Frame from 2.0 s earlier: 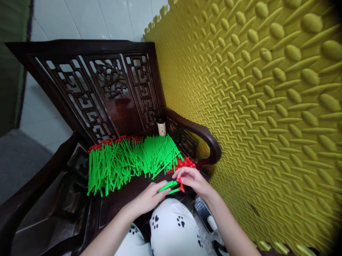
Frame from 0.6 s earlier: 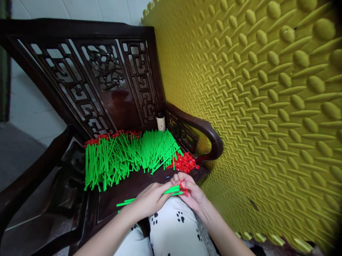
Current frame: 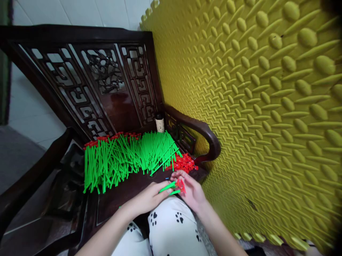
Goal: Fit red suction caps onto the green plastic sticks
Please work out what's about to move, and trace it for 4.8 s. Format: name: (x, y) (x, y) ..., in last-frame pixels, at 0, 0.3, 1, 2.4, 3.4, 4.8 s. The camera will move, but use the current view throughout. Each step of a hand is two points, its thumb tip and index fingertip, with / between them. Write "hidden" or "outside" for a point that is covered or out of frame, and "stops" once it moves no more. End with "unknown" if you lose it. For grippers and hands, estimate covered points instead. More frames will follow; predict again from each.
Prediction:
bunch of green plastic sticks: (165, 189) (162, 186) (161, 187) (151, 197) (148, 199) (145, 198)
red suction cap: hidden hidden (191, 163) (181, 190) (182, 191) (178, 190)
left hand: (172, 190)/(174, 192) (170, 185)/(167, 196) (169, 186)/(167, 193) (173, 197)/(173, 195) (173, 198)/(171, 196) (174, 197)/(169, 195)
right hand: (183, 175)/(178, 175) (192, 164)/(193, 165) (190, 163)/(190, 166) (180, 187)/(175, 189) (182, 189)/(178, 193) (177, 188)/(177, 191)

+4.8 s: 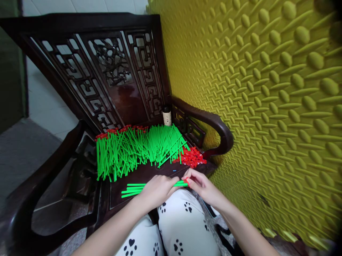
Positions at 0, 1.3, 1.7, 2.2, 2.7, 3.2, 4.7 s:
bunch of green plastic sticks: (153, 188) (154, 186) (155, 187) (154, 186) (153, 187) (152, 188) (163, 173)
red suction cap: (186, 182) (186, 179) (191, 186) (190, 185) (189, 183) (188, 183) (177, 162)
left hand: (182, 188)/(177, 186) (183, 185)/(177, 183) (185, 190)/(176, 189) (184, 189)/(176, 190) (184, 187)/(177, 188) (184, 188)/(176, 187) (174, 174)/(175, 169)
right hand: (185, 180)/(185, 182) (188, 180)/(187, 180) (192, 184)/(191, 184) (190, 184)/(189, 184) (189, 182)/(190, 181) (188, 181)/(191, 180) (186, 175)/(189, 153)

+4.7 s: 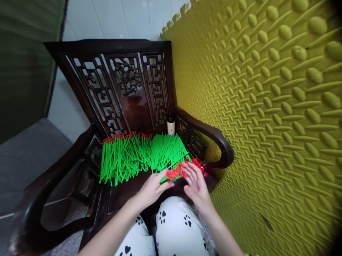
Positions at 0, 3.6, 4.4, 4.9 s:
left hand: (175, 183)/(175, 178) (119, 151)/(124, 149) (164, 171)/(166, 165) (165, 168)/(168, 168)

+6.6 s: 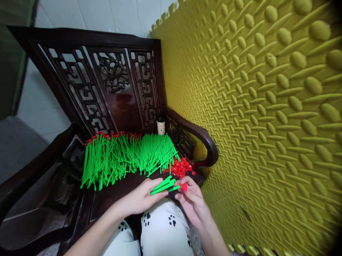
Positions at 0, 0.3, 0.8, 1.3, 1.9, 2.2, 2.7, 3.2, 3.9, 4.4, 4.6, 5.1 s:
bunch of green plastic sticks: (161, 187) (161, 189) (164, 195) (165, 195) (164, 194) (165, 194) (164, 186) (164, 183) (164, 180) stops
red suction cap: (184, 187) (186, 190) (188, 196) (188, 195) (186, 191) (185, 189) (181, 182) (180, 180) (178, 177) (178, 178) stops
left hand: (169, 192)/(171, 191) (168, 194)/(170, 193) (170, 201)/(168, 202) (172, 201)/(171, 204) (171, 200)/(170, 203) (171, 199)/(169, 204) (170, 191)/(168, 197) unknown
right hand: (184, 188)/(184, 184) (184, 189)/(185, 187) (188, 191)/(182, 188) (191, 191)/(186, 191) (186, 187)/(188, 191) (184, 186)/(187, 189) (182, 180)/(181, 179) (187, 178)/(187, 173) (189, 174)/(188, 173) (188, 176)/(186, 174) (183, 176)/(183, 177) (188, 169)/(188, 168)

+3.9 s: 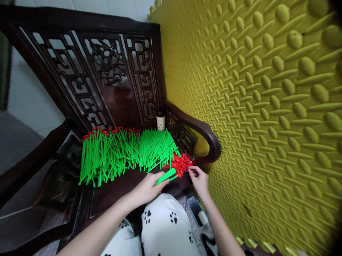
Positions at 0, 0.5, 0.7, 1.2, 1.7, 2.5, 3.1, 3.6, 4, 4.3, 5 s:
bunch of green plastic sticks: (165, 177) (164, 175) (164, 175) (163, 177) (160, 185) (162, 184) (171, 208) (177, 230) (180, 226) (180, 225) (182, 216)
red suction cap: (179, 174) (179, 175) (179, 176) (179, 177) (182, 182) (184, 189) (201, 218) (211, 247) (212, 242) (211, 239) (208, 225)
red suction cap: hidden hidden hidden (186, 168) (184, 171) (183, 181) (200, 211) (211, 236) (209, 228) (207, 225) (207, 214)
left hand: (169, 181)/(164, 188) (167, 179)/(165, 185) (167, 180)/(165, 184) (169, 180)/(164, 189) (173, 183)/(171, 194) (174, 185)/(175, 184) (184, 214)/(182, 213) (193, 242)/(187, 239) (194, 239)/(190, 236) (193, 236)/(192, 233) (192, 226)/(191, 221)
right hand: (189, 170)/(188, 169) (189, 172)/(186, 170) (183, 172)/(184, 173) (189, 165)/(189, 164) (185, 172)/(186, 169) (183, 180)/(184, 177) (203, 207)/(194, 200) (212, 234)/(206, 226) (209, 226)/(208, 225) (205, 222)/(207, 221) (208, 215)/(205, 208)

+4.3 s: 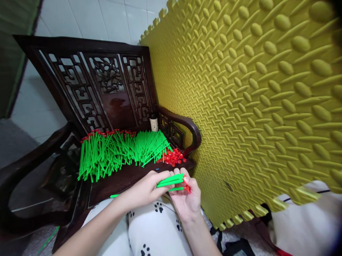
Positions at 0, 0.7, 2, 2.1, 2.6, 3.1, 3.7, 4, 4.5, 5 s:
bunch of green plastic sticks: (165, 183) (168, 179) (167, 181) (165, 178) (155, 175) (152, 174) (153, 173) (134, 175) (107, 180) (79, 179)
red suction cap: (188, 188) (188, 184) (194, 180) (194, 179) (183, 175) (189, 168) (195, 167) (196, 156) (175, 152) (88, 130)
red suction cap: (185, 180) (187, 176) (197, 176) (195, 173) (190, 165) (184, 164) (192, 163) (193, 153) (165, 138) (78, 129)
left hand: (174, 187)/(175, 188) (175, 184)/(176, 184) (183, 183)/(182, 181) (184, 181)/(182, 178) (171, 174)/(170, 175) (165, 172)/(163, 174) (165, 172)/(159, 179) (144, 175)/(139, 184) (121, 174)/(115, 188) (81, 153)/(83, 161)
right hand: (183, 177)/(186, 178) (187, 176)/(185, 172) (198, 177)/(194, 172) (197, 174)/(196, 169) (188, 165)/(186, 157) (186, 166)/(191, 157) (192, 166)/(194, 163) (193, 155)/(195, 153) (176, 149)/(178, 140) (173, 160)/(172, 159)

